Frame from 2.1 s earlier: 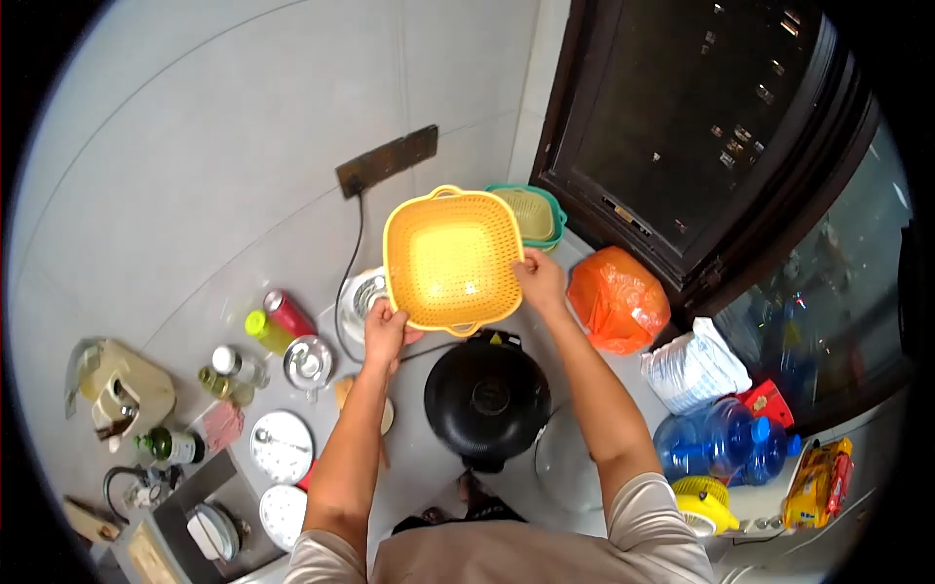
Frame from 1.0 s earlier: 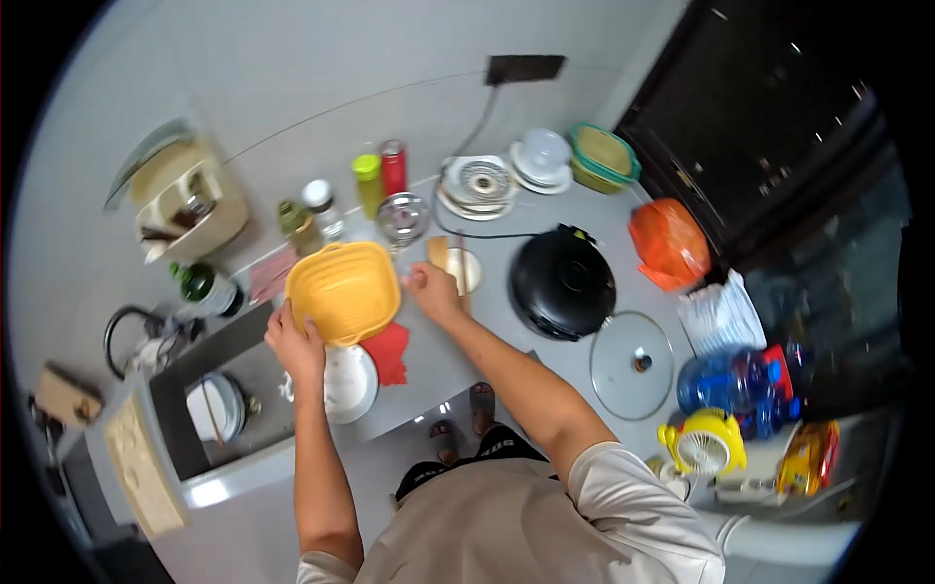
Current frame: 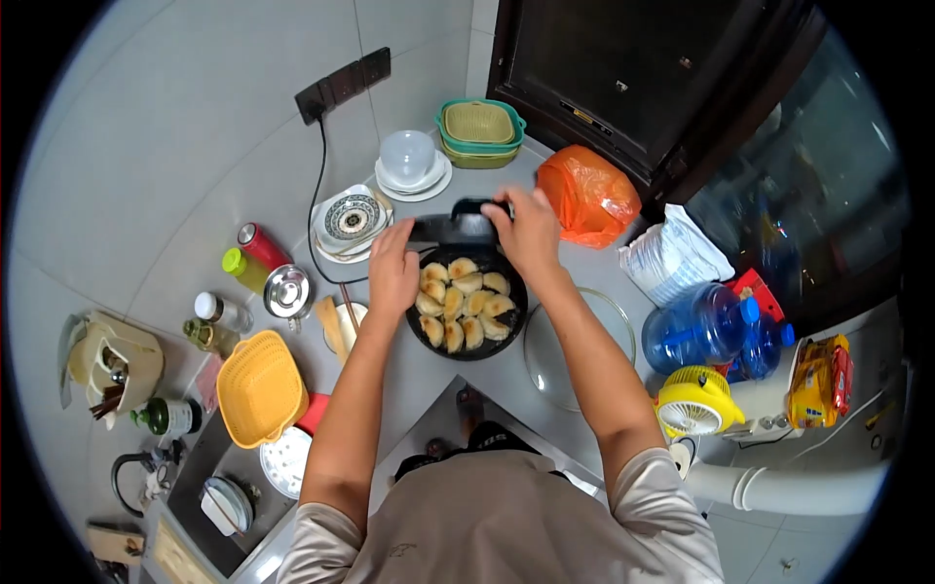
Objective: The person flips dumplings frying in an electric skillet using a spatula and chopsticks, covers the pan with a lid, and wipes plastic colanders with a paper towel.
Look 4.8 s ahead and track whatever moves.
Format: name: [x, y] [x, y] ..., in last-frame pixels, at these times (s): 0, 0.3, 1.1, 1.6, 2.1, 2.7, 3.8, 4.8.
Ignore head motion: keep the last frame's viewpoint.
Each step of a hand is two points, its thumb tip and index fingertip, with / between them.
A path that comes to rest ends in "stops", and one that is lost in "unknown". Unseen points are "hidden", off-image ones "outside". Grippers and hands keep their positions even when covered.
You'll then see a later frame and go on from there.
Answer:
yellow plastic colander: [262, 388] [262, 388] [262, 388] [262, 388] [262, 388] [262, 388] [234, 428] [191, 509]
black hinged skillet lid: [456, 229] [459, 189] [470, 175] stops
round glass lid: [579, 349] [579, 349] [582, 346] [584, 353] [498, 318] [464, 308] stops
left hand: [408, 254]/[412, 223] [419, 188]/[417, 156] [521, 308]/[533, 285] [504, 350]/[517, 328] [417, 332]/[415, 305] [398, 334]/[396, 306] [238, 481]/[234, 478] [239, 572]/[222, 564]
right hand: [491, 210]/[502, 200] [489, 128]/[492, 116] [584, 327]/[589, 315] [592, 352]/[602, 338] [501, 316]/[505, 297] [458, 306]/[462, 288] [266, 408]/[265, 398] [230, 515]/[197, 509]

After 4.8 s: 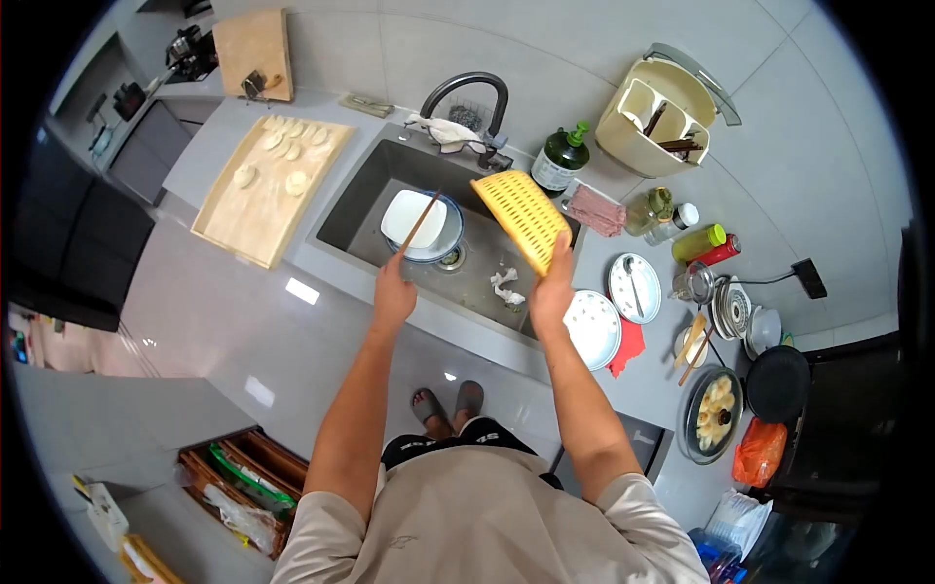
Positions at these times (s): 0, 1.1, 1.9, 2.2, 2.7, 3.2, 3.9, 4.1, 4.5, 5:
yellow plastic colander: [522, 220] [384, 257] [311, 241] stops
left hand: [402, 282]/[401, 252] [326, 281]/[320, 276] [278, 241]/[269, 216] [412, 290]/[425, 263] outside outside outside outside outside outside
right hand: [537, 280]/[544, 237] [433, 261]/[437, 252] [372, 236]/[381, 240] [478, 331]/[479, 331] outside outside unknown

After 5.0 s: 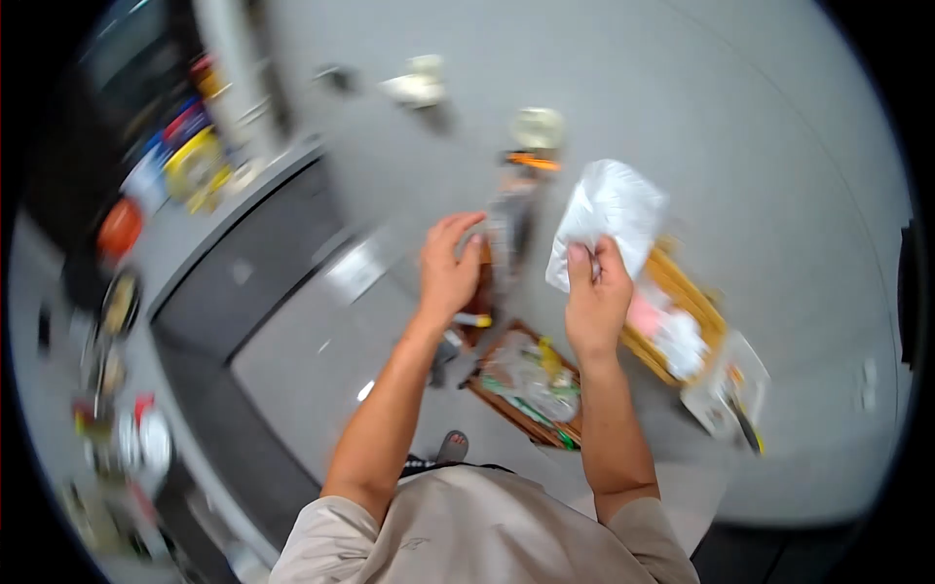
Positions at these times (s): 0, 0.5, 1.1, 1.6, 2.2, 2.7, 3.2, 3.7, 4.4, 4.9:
white paper towel: [606, 219] [248, 541] outside outside outside outside outside outside outside outside
left hand: [473, 243]/[480, 221] [244, 575]/[231, 570] outside outside outside outside outside outside stops
right hand: [586, 252]/[598, 228] [253, 532]/[243, 526] outside outside outside outside outside outside outside outside

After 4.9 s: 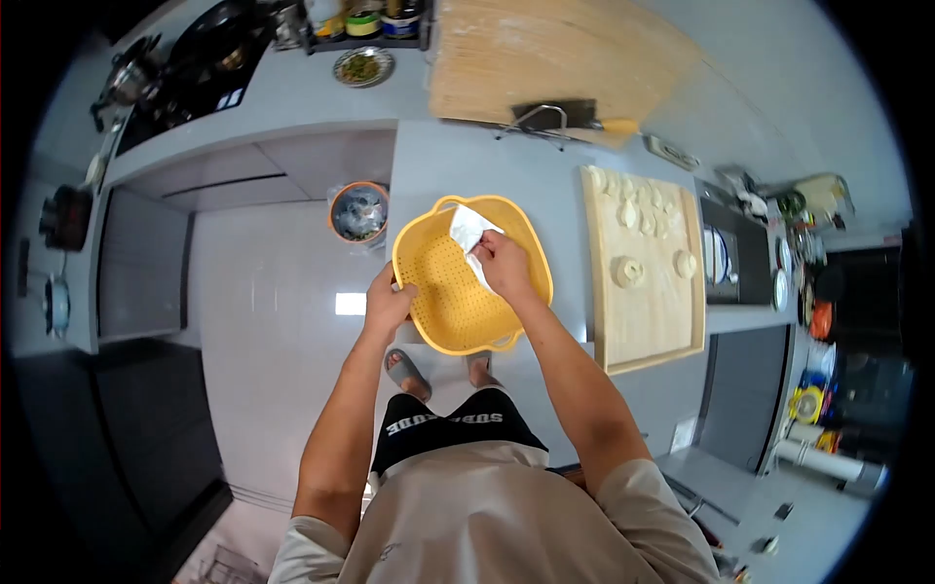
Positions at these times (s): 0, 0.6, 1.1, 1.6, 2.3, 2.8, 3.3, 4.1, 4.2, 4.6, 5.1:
yellow plastic colander: [470, 274] [663, 291] [741, 367] [768, 384] [787, 369] stops
white paper towel: [473, 237] [750, 349] [787, 416] [799, 417] [812, 389] [822, 368] [838, 321] [845, 287] [840, 284] [831, 275] [828, 273]
left hand: [417, 289]/[416, 262] [705, 330]/[709, 300] [774, 375]/[776, 364] [799, 375]/[802, 369] [812, 360]/[813, 357] [812, 348]/[814, 344] [838, 301]/[840, 297] [841, 256]/[838, 253] [838, 253]/[834, 251] [832, 249]/[824, 249] [829, 255]/[826, 247]
right hand: [481, 251]/[480, 246] [749, 363]/[754, 359] [786, 423]/[786, 422] [800, 420]/[798, 420] [812, 392]/[810, 393] [820, 373]/[821, 374] [837, 326]/[837, 326] [846, 288]/[845, 289] [842, 284]/[841, 284] [833, 274]/[832, 273] [831, 273]/[829, 272]

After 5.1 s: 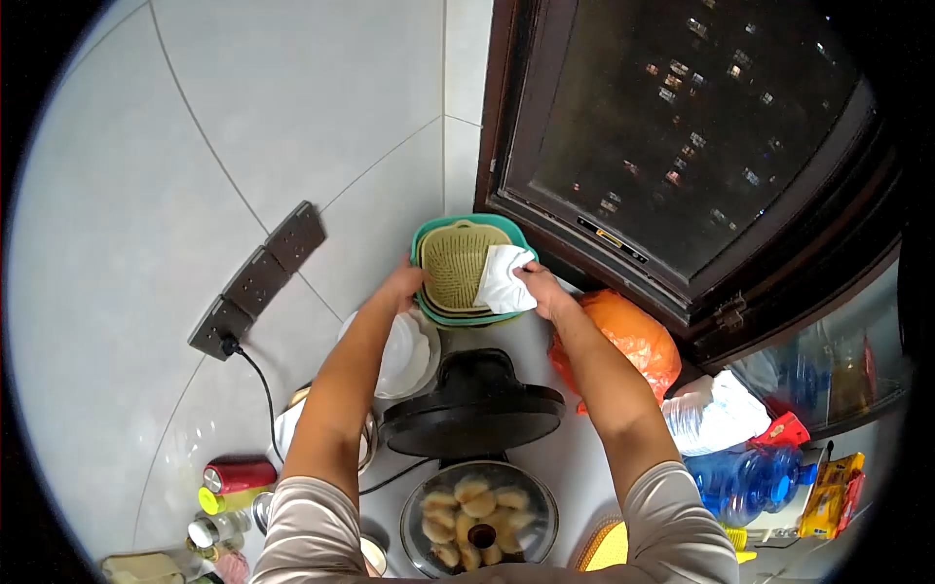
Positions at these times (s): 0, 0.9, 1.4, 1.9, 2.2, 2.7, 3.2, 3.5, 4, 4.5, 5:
white paper towel: [505, 279] [722, 470] [677, 577] outside [669, 582] [708, 577] outside outside outside outside outside
teal basket with small nested colanders: [470, 266] [675, 461] [657, 567] [648, 575] [651, 574] [639, 577] outside outside outside outside outside
left hand: [433, 273]/[422, 253] [612, 537]/[582, 465] outside/[619, 579] outside/[614, 583] outside/[619, 578] outside/[591, 575] outside outside outside outside outside/[588, 583]
right hand: [513, 267]/[509, 265] [749, 458]/[736, 446] [689, 572]/[688, 563] [679, 579]/[677, 574] [681, 578]/[679, 574] [722, 578]/[729, 568] outside/[670, 578] [665, 581]/[668, 575] [668, 577]/[673, 571] outside outside

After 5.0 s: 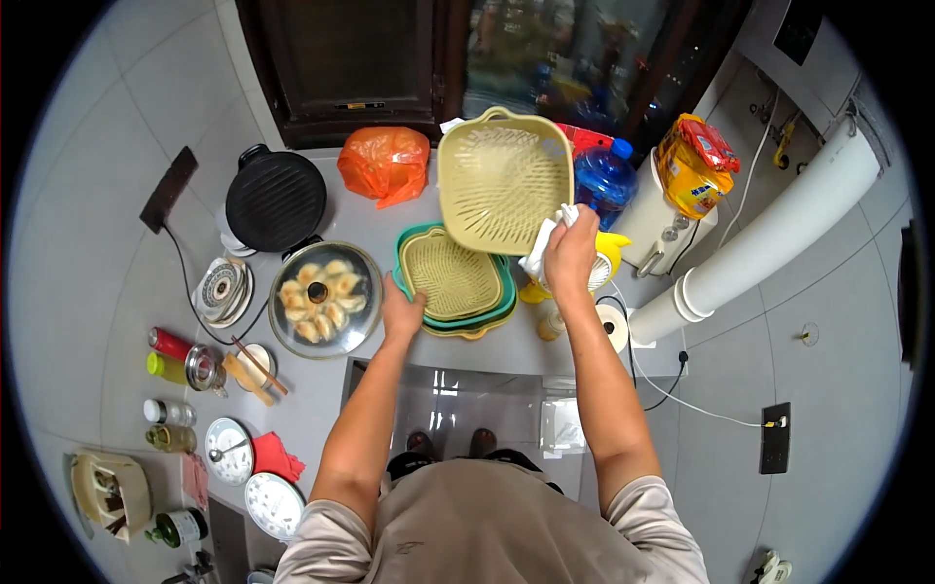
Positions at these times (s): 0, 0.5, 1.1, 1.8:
white paper towel: [545, 244] [485, 258] [324, 294] [222, 435]
large beige slotted colander: [504, 184] [397, 233] [299, 323] [243, 492]
left hand: [419, 292]/[387, 272] [408, 291]/[409, 280] [271, 348]/[289, 333] [253, 525]/[255, 513]
right hand: [561, 228]/[576, 208] [496, 225]/[503, 225] [338, 309]/[322, 291] [236, 442]/[236, 436]

